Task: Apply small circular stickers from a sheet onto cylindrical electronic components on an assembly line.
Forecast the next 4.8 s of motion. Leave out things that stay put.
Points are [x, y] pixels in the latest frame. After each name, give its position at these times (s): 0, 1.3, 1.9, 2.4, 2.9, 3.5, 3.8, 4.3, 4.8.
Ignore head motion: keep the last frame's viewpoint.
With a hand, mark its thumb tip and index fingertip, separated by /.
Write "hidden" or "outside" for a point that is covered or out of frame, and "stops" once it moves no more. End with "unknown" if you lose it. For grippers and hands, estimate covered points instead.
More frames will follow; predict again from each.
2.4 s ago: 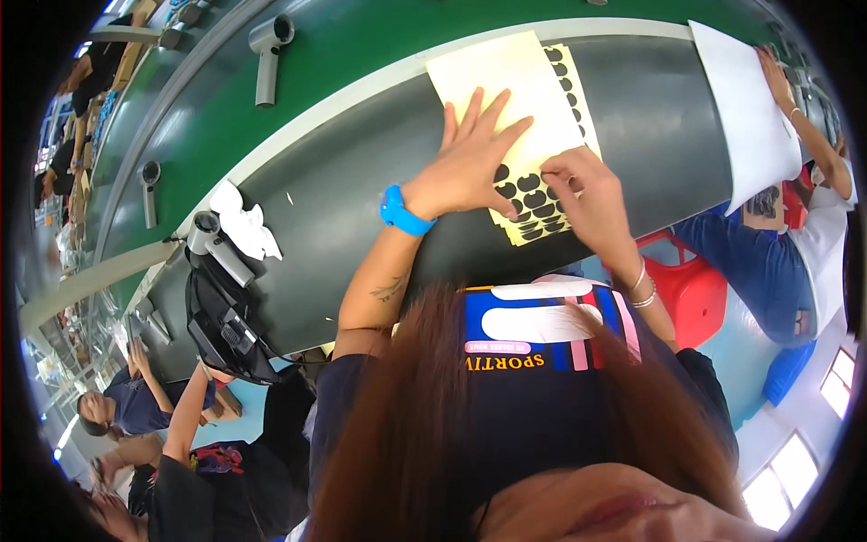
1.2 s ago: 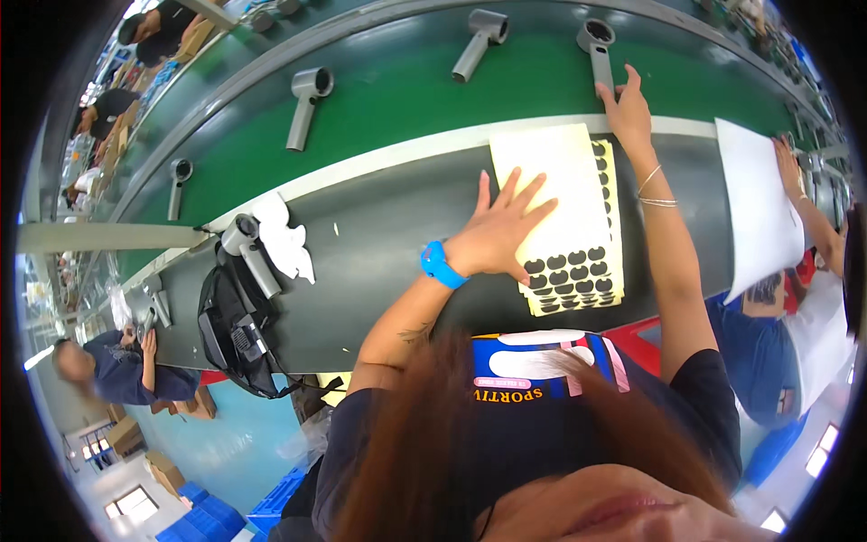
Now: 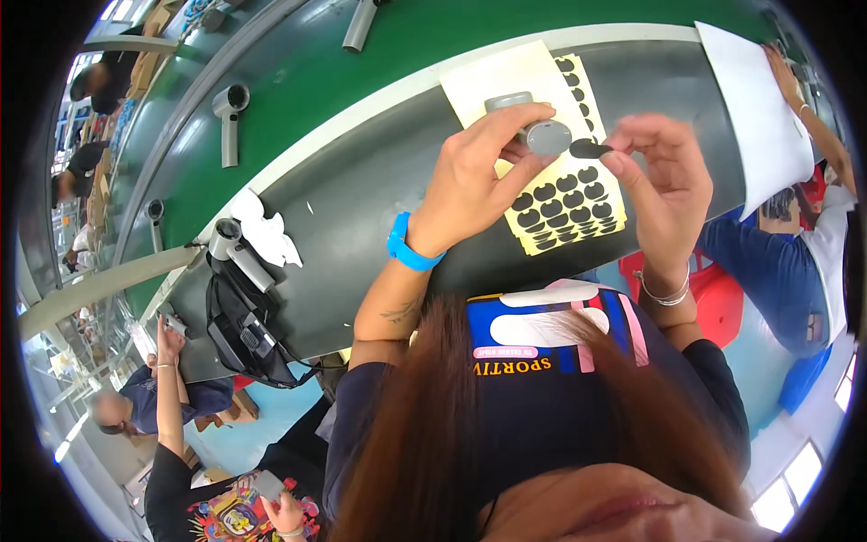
gray hair dryer housing: [523, 117] [506, 123] [513, 121] [521, 108] [540, 98] [552, 110] [586, 77] [389, 220] outside
black round sticker: [589, 148] [563, 169] [565, 169] [567, 168] [575, 166] [581, 175] [551, 154] [518, 171] [487, 78]
left hand: [544, 160]/[552, 113] [549, 197]/[567, 139] [550, 189]/[569, 140] [558, 184]/[571, 142] [564, 175]/[579, 141] [571, 181]/[586, 151] [541, 158]/[555, 129] [532, 178]/[526, 149] [456, 85]/[474, 55]
right hand: [611, 155]/[619, 133] [585, 170]/[622, 122] [586, 172]/[620, 127] [587, 171]/[619, 124] [593, 170]/[625, 125] [605, 169]/[631, 129] [613, 148]/[621, 110] [536, 163]/[520, 126] [489, 87]/[470, 59]

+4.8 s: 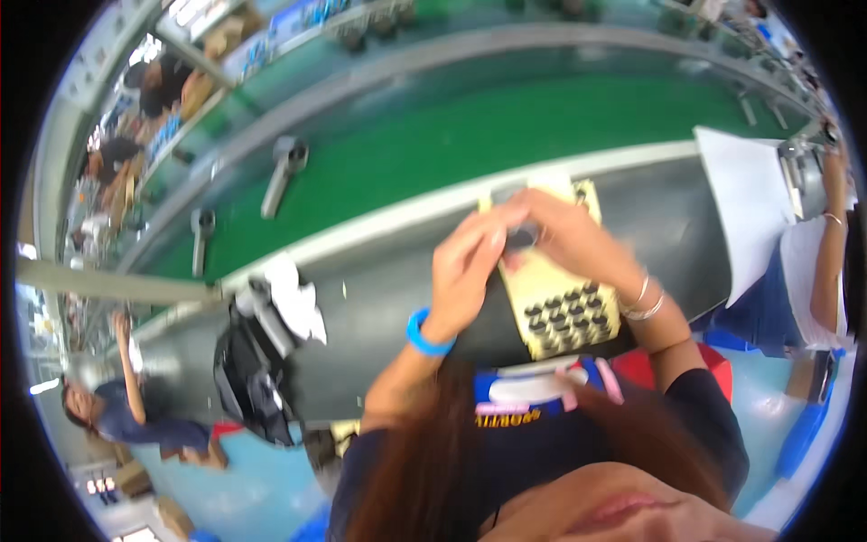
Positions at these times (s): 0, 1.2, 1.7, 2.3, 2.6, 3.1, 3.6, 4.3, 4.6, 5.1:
gray hair dryer housing: [516, 214] [502, 113] [339, 262] stops
left hand: [502, 248]/[516, 225] [485, 294]/[504, 286] [528, 282]/[531, 258] [548, 308]/[537, 264] [548, 309]/[538, 265] [546, 311]/[539, 267] [541, 312]/[533, 269] [546, 304]/[532, 263] [538, 292]/[539, 264] [565, 322]/[566, 295]
right hand: [519, 245]/[509, 222] [521, 160]/[499, 146] [536, 228]/[532, 210] [566, 239]/[568, 217] [566, 241]/[568, 217] [565, 246]/[567, 221] [560, 246]/[561, 221] [596, 245]/[597, 227] [588, 305]/[593, 293] [590, 319]/[595, 310]

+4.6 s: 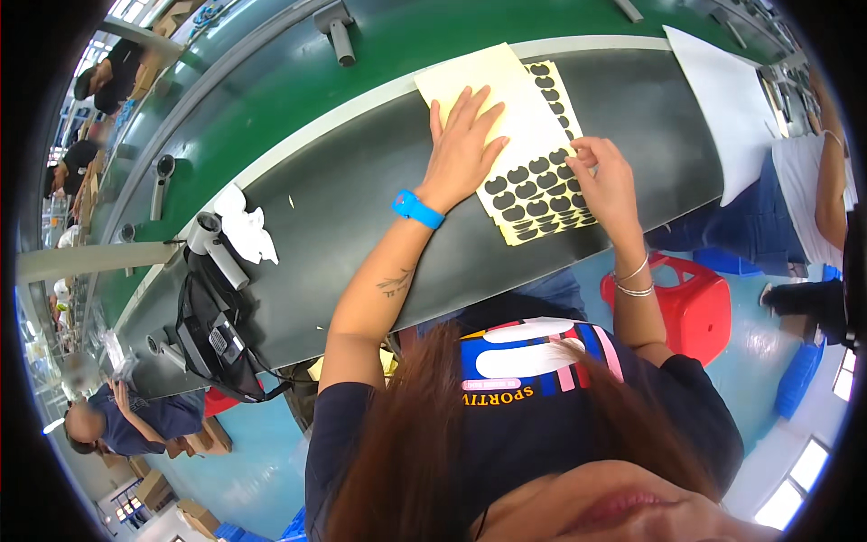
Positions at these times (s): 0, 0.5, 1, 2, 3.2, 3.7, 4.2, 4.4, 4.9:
gray hair dryer housing: [627, 9] [627, 9] [627, 9] [557, 131] [525, 151] stops
black round sticker: [558, 157] [560, 174] [597, 106] [593, 81] [580, 211] stops
left hand: [503, 142]/[501, 109] [540, 175]/[538, 143] [531, 157]/[529, 126] [533, 167]/[527, 123] [552, 224]/[555, 178] [557, 226]/[564, 182] unknown
right hand: [568, 159]/[572, 144] [573, 175]/[577, 164] [603, 98]/[604, 92] [574, 157]/[616, 96] [597, 208]/[632, 164] [599, 210]/[632, 171] stops

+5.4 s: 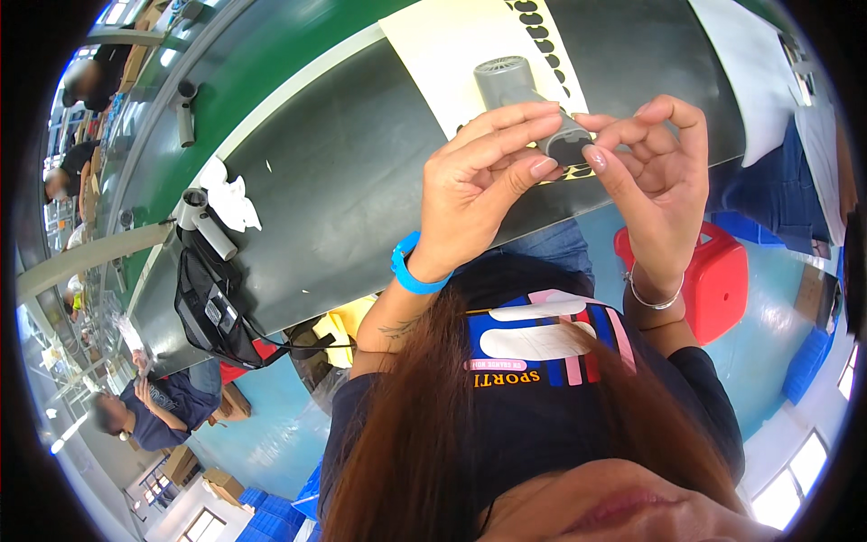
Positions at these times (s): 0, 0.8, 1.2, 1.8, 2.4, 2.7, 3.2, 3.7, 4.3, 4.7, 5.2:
gray hair dryer housing: [515, 92] [528, 85] [537, 91] [479, 102] [330, 35] outside outside outside outside stops
black round sticker: [569, 149] [572, 148] [576, 153] [559, 148] [465, 116] [455, 117] hidden hidden hidden hidden hidden
black round sticker: hidden hidden hidden hidden hidden hidden [487, 82] [487, 82] [517, 50] [507, 10] outside
left hand: [545, 164]/[555, 120] [551, 162]/[563, 119] [553, 163]/[564, 125] [533, 162]/[543, 123] [481, 116]/[472, 86] [421, 76]/[429, 72] [454, 119]/[435, 83] [490, 84]/[492, 57] [505, 79]/[497, 53] [501, 86]/[493, 61] [477, 67]/[475, 50]
right hand: [593, 151]/[636, 109] [593, 150]/[637, 108] [598, 154]/[642, 109] [593, 146]/[612, 78] [475, 122]/[456, 81] [468, 90]/[425, 63] outside [535, 104]/[533, 90] [531, 102]/[534, 90] outside outside

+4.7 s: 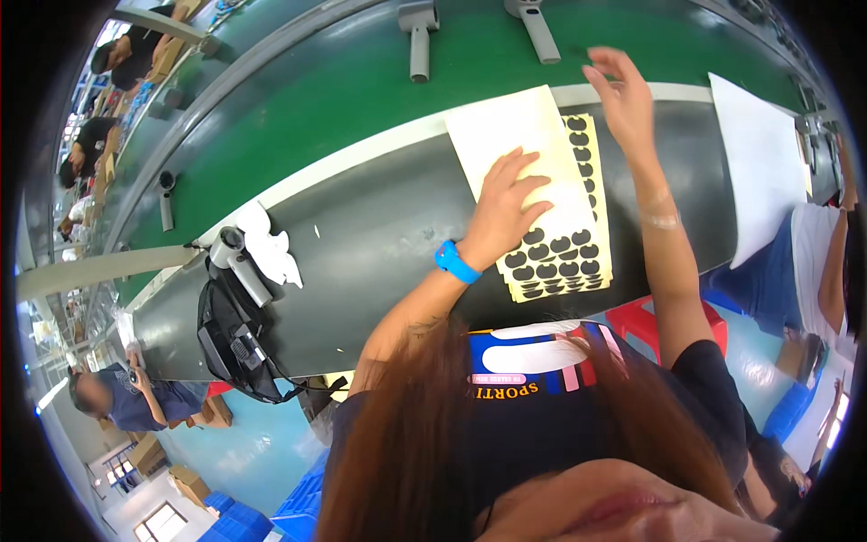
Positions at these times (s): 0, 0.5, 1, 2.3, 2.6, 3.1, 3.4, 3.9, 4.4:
gray hair dryer housing: [535, 27] [555, 58] [574, 188] [559, 189] [563, 190] [560, 198] [560, 194] [569, 192] [582, 186]
black round sticker: [587, 208] [604, 188] [635, 147] [606, 232] [605, 230] [597, 240] [596, 234] [605, 231] [615, 224]
left hand: [546, 207]/[545, 184] [532, 191]/[534, 177] [570, 206]/[565, 166] [567, 248]/[578, 205] [573, 252]/[582, 208] [570, 256]/[579, 214] [568, 252]/[579, 212] [570, 251]/[582, 214] [577, 247]/[586, 211]
right hand: [586, 73]/[592, 59] [595, 48]/[633, 14] [587, 202]/[630, 140] [608, 231]/[637, 194] stops

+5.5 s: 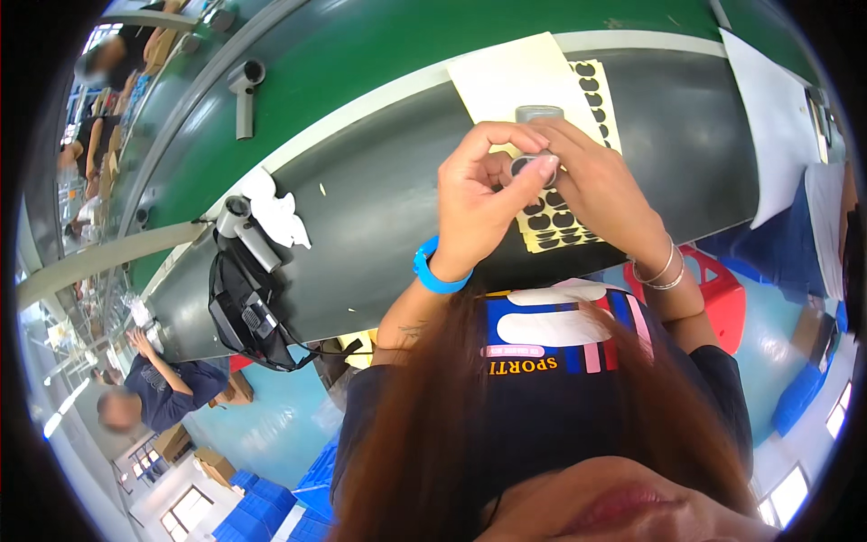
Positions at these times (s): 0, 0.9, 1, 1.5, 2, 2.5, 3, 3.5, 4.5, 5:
gray hair dryer housing: [538, 141] outside outside stops
gray hair dryer housing: [718, 14] [718, 14] [718, 14] [718, 14] [718, 14] [718, 14] outside [598, 116] [548, 160] [556, 161]
black round sticker: hidden [553, 191] [553, 191] [552, 185] [575, 176] [691, 46] [668, 44] [629, 44] [585, 202] [587, 202]
left hand: [551, 169]/[538, 145] [543, 194]/[524, 133] [547, 198]/[529, 130] [555, 210]/[540, 133] [561, 205]/[543, 128] [557, 206]/[539, 129] [565, 202]/[551, 125] [552, 172]/[521, 98] [560, 210]/[573, 164] [571, 219]/[579, 168]
right hand: [559, 171]/[531, 137] [562, 20]/outside [573, 61]/[560, 37] [565, 188]/[567, 175] [589, 170]/[591, 168] [701, 56]/[705, 48] [674, 9]/outside [610, 120]/[650, 58] [607, 198]/[631, 144] [609, 198]/[638, 152]

